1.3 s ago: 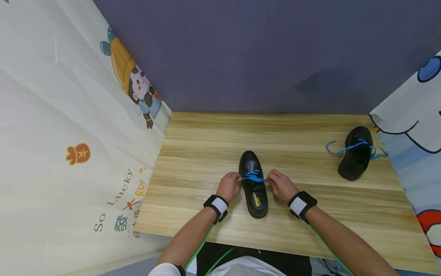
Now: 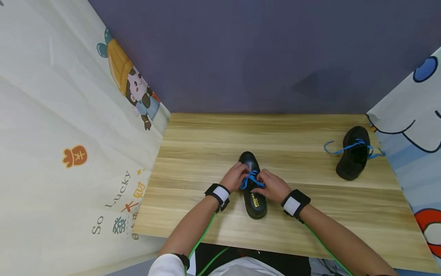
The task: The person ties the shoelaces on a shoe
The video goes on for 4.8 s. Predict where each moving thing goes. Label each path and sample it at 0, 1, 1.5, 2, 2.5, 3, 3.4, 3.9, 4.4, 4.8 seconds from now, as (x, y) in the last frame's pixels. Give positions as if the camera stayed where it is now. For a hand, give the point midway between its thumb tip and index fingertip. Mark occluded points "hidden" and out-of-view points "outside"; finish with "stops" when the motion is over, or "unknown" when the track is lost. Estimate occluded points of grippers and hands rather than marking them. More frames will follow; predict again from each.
left hand: (251, 174) (246, 172) (246, 170) (250, 180) (249, 178) (248, 180) (248, 182) stops

